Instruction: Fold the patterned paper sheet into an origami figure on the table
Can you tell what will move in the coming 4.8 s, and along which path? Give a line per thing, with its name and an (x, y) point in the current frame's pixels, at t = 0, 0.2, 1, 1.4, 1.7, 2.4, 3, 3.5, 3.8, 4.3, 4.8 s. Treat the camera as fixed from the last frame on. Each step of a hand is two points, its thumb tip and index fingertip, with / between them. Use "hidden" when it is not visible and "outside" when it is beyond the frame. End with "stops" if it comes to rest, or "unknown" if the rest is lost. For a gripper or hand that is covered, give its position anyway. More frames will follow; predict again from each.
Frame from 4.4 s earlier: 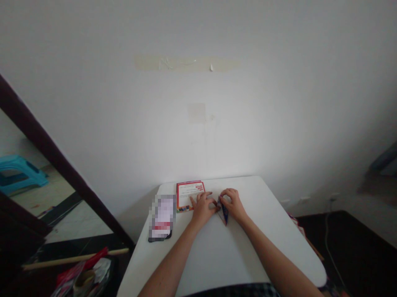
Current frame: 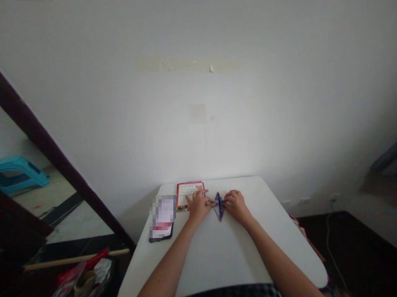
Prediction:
right hand: (224, 203)/(223, 203) (225, 205)/(222, 203) (223, 205)/(223, 203) (222, 204)/(222, 202) (221, 204)/(221, 201) (222, 204)/(221, 202) (223, 203)/(221, 201) (224, 206)/(221, 201) (223, 204)/(222, 201) (223, 208)/(222, 201) (223, 212)/(222, 201)

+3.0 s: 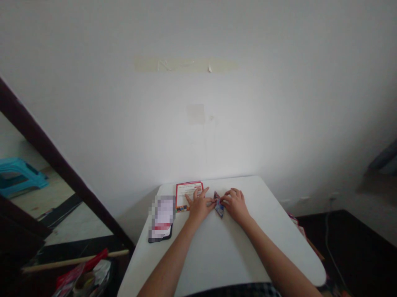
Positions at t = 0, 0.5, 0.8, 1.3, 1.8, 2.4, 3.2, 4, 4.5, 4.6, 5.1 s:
left hand: (216, 204)/(215, 203) (216, 207)/(217, 201) (215, 205)/(215, 202) (219, 209)/(215, 201) (218, 210)/(215, 202) (217, 207)/(214, 201) (213, 204)/(215, 202) (220, 217)/(215, 203) (216, 213)/(214, 204) (217, 213)/(215, 204) (216, 208)/(215, 202)
right hand: (223, 203)/(220, 200) (224, 206)/(221, 201) (223, 204)/(221, 200) (223, 208)/(221, 201) (223, 211)/(222, 201) (222, 219)/(222, 201) (224, 203)/(223, 201) (223, 213)/(223, 202) (223, 218)/(223, 202) (223, 218)/(223, 202) (227, 206)/(223, 202)

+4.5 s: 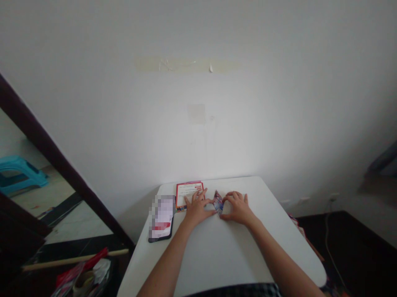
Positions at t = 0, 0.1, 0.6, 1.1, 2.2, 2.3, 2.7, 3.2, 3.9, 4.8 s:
left hand: (216, 213)/(214, 205) (216, 213)/(214, 204) (215, 208)/(215, 203) stops
right hand: (222, 218)/(223, 202) (222, 219)/(223, 202) (226, 206)/(222, 203) (224, 203)/(222, 203) stops

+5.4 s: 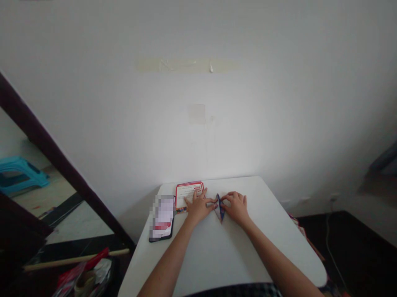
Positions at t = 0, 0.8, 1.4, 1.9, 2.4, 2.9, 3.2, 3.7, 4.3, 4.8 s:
left hand: (215, 204)/(215, 202) (216, 206)/(216, 200) (216, 204)/(215, 204) (218, 210)/(215, 203) (219, 211)/(215, 203) (219, 212)/(214, 203) (219, 212)/(214, 203) (219, 210)/(214, 203) (218, 211)/(216, 202) (215, 204)/(215, 201)
right hand: (223, 205)/(222, 200) (225, 204)/(222, 200) (224, 204)/(222, 201) (224, 208)/(222, 201) (224, 212)/(222, 201) (224, 216)/(222, 201) (224, 219)/(222, 201) (224, 221)/(223, 201) (223, 209)/(223, 201) (225, 207)/(223, 201)

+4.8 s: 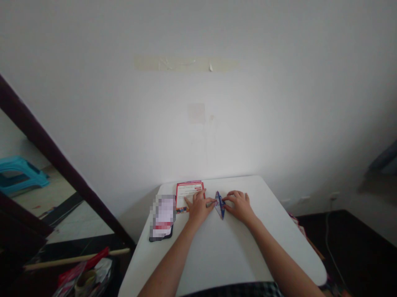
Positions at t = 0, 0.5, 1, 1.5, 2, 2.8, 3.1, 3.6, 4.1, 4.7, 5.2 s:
left hand: (215, 203)/(215, 200) (219, 215)/(216, 202) (218, 215)/(216, 202) (217, 209)/(215, 201) (214, 205)/(213, 200) (212, 204)/(214, 196) (211, 203)/(213, 194) (213, 204)/(215, 200) stops
right hand: (225, 206)/(223, 200) (225, 215)/(223, 201) (225, 220)/(224, 201) (224, 224)/(223, 200) (223, 211)/(221, 204) (219, 213)/(217, 197) (220, 210)/(217, 198) (221, 208)/(218, 197) (218, 209)/(218, 196) (225, 202)/(224, 200) (224, 200)/(225, 201)

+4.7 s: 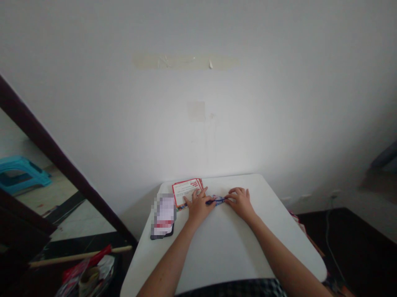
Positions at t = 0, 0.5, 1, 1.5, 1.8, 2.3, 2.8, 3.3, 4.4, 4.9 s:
right hand: (226, 200)/(225, 198) (225, 198)/(226, 199) (225, 200)/(222, 193) (218, 205)/(216, 194) (219, 203)/(218, 193) (221, 202)/(222, 191) (226, 199)/(232, 187) (222, 203)/(219, 202) (221, 199)/(222, 200) (223, 197)/(224, 200)

